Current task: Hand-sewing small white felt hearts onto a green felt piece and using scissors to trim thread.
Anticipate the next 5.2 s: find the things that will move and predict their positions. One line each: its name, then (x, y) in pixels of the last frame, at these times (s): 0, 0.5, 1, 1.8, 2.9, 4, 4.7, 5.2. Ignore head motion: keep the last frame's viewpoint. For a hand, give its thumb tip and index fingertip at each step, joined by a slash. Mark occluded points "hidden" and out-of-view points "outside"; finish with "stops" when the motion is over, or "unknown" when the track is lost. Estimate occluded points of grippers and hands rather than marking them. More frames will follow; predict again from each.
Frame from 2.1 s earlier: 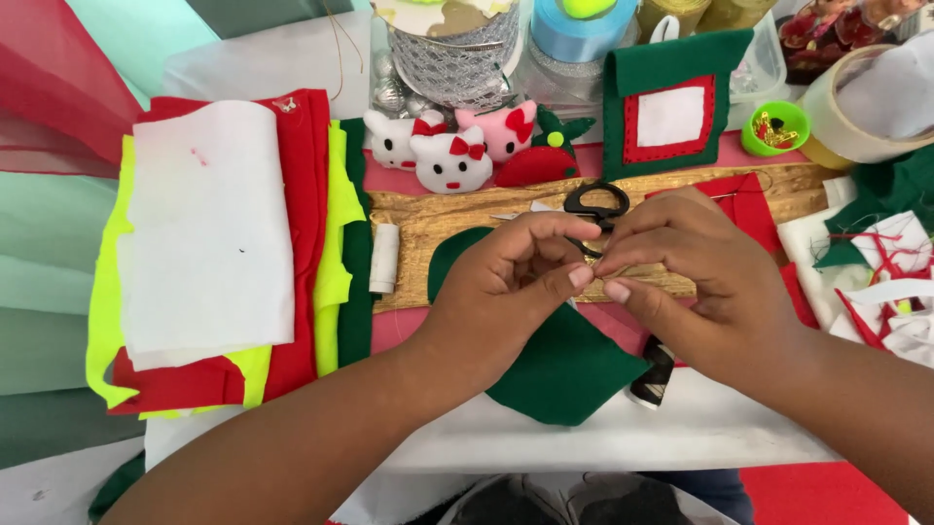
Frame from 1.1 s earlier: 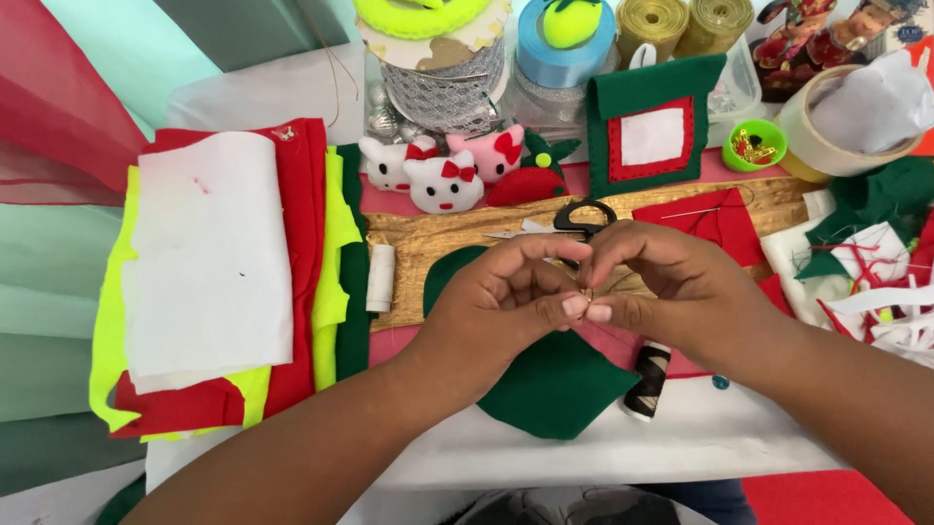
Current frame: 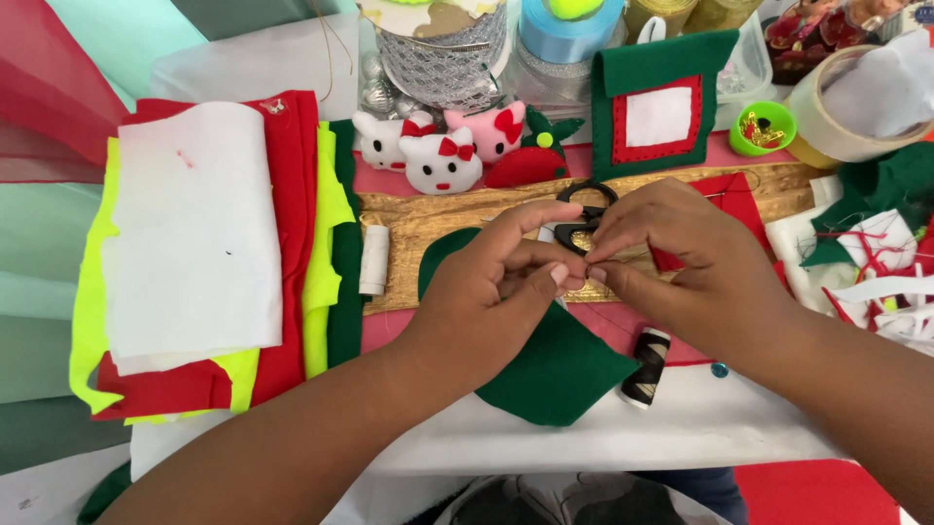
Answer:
black sewing thread: (585, 264) (591, 276) (585, 264) (599, 250) (603, 257) (574, 289) (582, 270) (594, 279)
left hand: (561, 270)/(580, 215) (581, 281)/(587, 237) (566, 270)/(571, 218) (564, 272)/(575, 224) (566, 258)/(593, 273) (572, 265)/(578, 290) (565, 259)/(566, 281) (582, 280)/(572, 301)
right hand: (600, 268)/(591, 257) (603, 276)/(600, 267) (605, 263)/(602, 253) (628, 240)/(627, 229) (627, 258)/(625, 247) (596, 309)/(576, 298) (611, 284)/(603, 274) (611, 267)/(594, 263)

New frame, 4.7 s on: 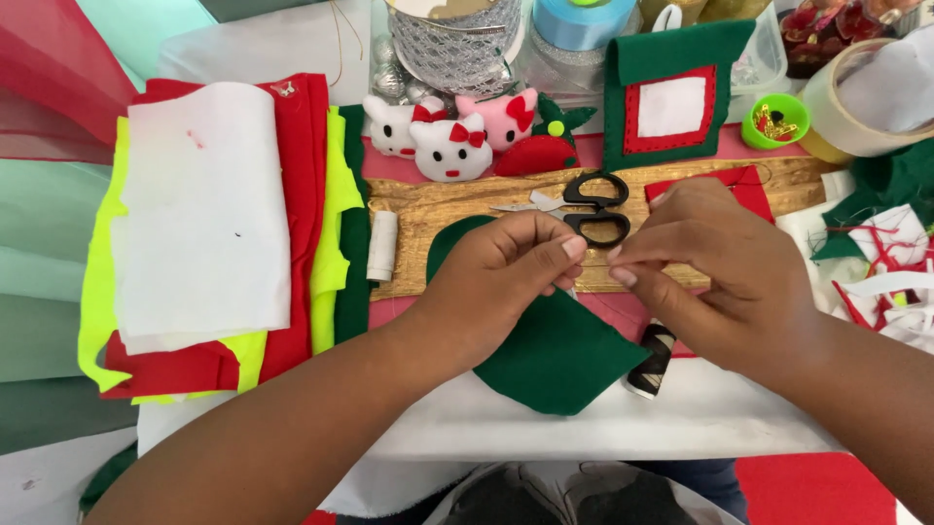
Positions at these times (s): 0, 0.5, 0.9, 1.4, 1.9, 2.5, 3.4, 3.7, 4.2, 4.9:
black sewing thread: (595, 255) (607, 265) (608, 272) (606, 280) (605, 278) (606, 274) (605, 265) stops
left hand: (578, 243)/(578, 266) (596, 265)/(585, 287) (589, 267)/(588, 290) (592, 275)/(594, 295) (592, 271)/(594, 287) (593, 269)/(602, 292) (592, 255)/(596, 277) (593, 260)/(595, 280) (586, 249)/(592, 264) (587, 257)/(593, 271)
right hand: (625, 269)/(617, 259) (625, 252)/(608, 248) (631, 262)/(612, 239) (622, 291)/(615, 266) (624, 281)/(608, 268) (621, 286)/(614, 276) (626, 267)/(614, 259) (618, 269)/(609, 262) stops

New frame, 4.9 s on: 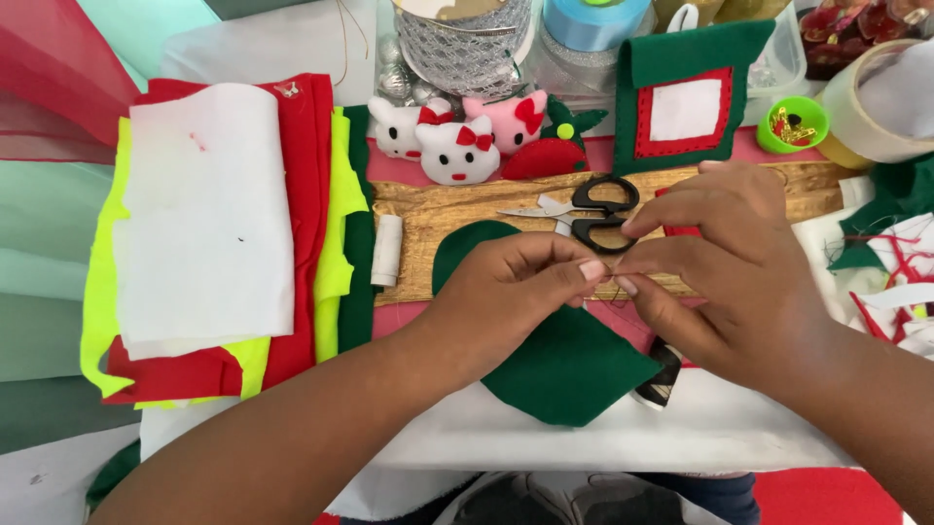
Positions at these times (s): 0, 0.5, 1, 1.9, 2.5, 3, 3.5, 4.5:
black sewing thread: (611, 277) (609, 279) (608, 279) (611, 304) (605, 321) (586, 297) (591, 272) (581, 275)
left hand: (597, 267)/(603, 280) (599, 268)/(600, 277) (597, 279)/(607, 275) (603, 304)/(606, 302) (592, 323)/(609, 319) (579, 296)/(584, 297) (567, 255)/(573, 261) (559, 237)/(555, 249)
right hand: (626, 276)/(624, 269) (616, 274)/(629, 273) (613, 269)/(628, 264) (626, 313)/(620, 297) (611, 326)/(616, 295) (604, 335)/(585, 272) (613, 301)/(606, 301) (603, 319)/(595, 316)

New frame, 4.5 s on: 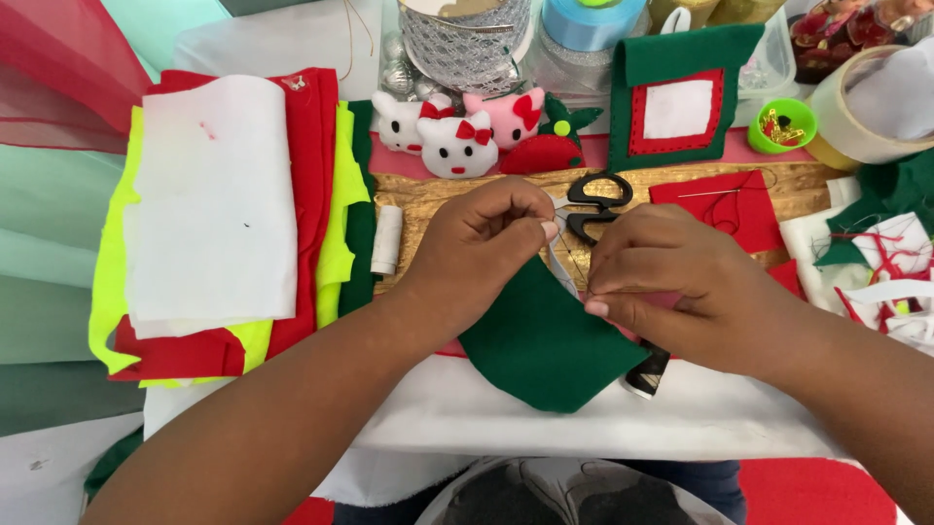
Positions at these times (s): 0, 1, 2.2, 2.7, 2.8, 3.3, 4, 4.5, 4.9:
black sewing thread: (572, 262) (575, 268) (576, 254) (586, 261) (591, 264) (604, 261) (603, 250) (603, 264) (599, 271)
left hand: (552, 226)/(548, 237) (565, 228)/(571, 234) (563, 220)/(581, 226) (579, 241)/(596, 242) (583, 252)/(599, 240) (591, 264)/(601, 249) stops
right hand: (592, 304)/(585, 301) (585, 302)/(582, 300) (594, 289)/(589, 291) (589, 292)/(579, 285) (600, 277)/(585, 274) (624, 263)/(618, 249) (621, 259)/(613, 250) (625, 270)/(612, 263) (610, 272)/(615, 285)

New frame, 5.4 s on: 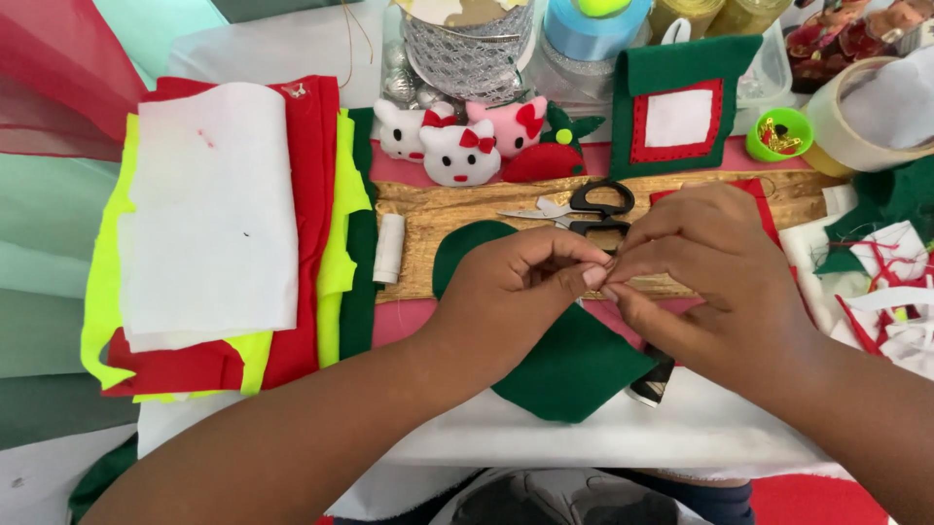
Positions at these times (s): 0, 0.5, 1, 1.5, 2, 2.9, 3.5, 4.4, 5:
black sewing thread: (607, 274) (598, 275) (609, 265) (611, 280) (624, 278) (636, 300) (617, 271) (609, 256) (594, 275)
left hand: (599, 272)/(607, 267) (575, 254)/(591, 219) (584, 255)/(602, 232) (598, 263)/(606, 273) (610, 278)/(625, 265) (629, 317)/(623, 295) (602, 267)/(601, 277) (565, 251)/(571, 257) (591, 262)/(609, 255)
right hand: (610, 281)/(616, 278) (617, 269)/(610, 260) (628, 266)/(626, 259) (623, 279)/(622, 275) (634, 275)/(633, 267) (657, 301)/(650, 289) (628, 309)/(619, 209) (706, 224)/(689, 248) (597, 285)/(603, 277)

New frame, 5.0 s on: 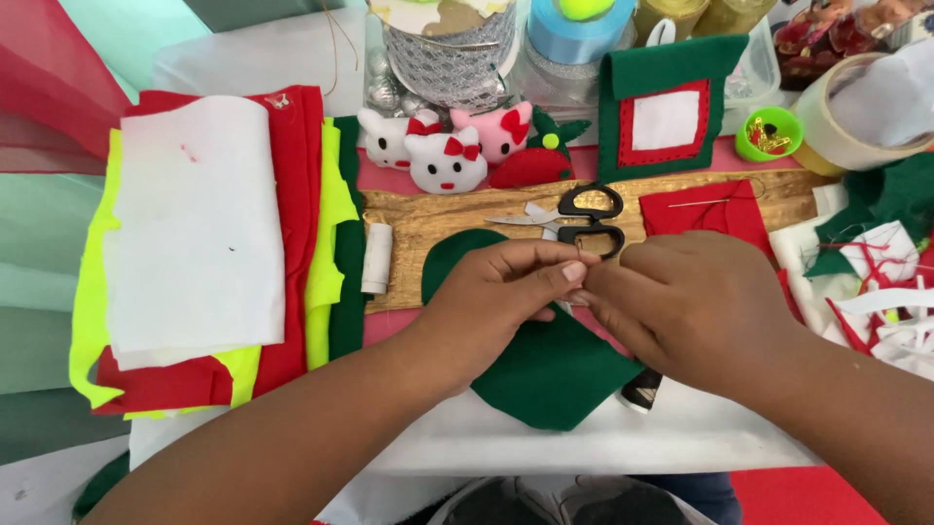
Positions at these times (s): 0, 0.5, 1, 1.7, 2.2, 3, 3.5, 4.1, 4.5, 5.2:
black-handled scissors: (569, 222) (569, 222) (569, 222) (586, 236) (608, 225) (604, 243) (691, 215) (595, 242) (583, 226) (583, 226)
black sewing thread: (582, 281) (567, 274) (586, 226) (549, 223) (538, 223) (530, 224) (533, 214) (550, 238) (596, 273) (592, 291)
left hand: (579, 269)/(598, 261) (562, 250)/(584, 244) (542, 234)/(563, 241) (542, 221)/(555, 204) (538, 218)/(550, 201) (524, 207)/(532, 193) (526, 206)/(535, 193) (545, 223)/(555, 213) (590, 277)/(593, 285) (591, 298)/(590, 307)
right hand: (585, 292)/(592, 284) (572, 310)/(572, 291) (627, 216)/(620, 178) (614, 257)/(583, 194) (633, 261)/(606, 204) (637, 270)/(605, 229) (699, 218)/(691, 154) (610, 260)/(590, 220) (619, 267)/(588, 237) (622, 299)/(593, 276)

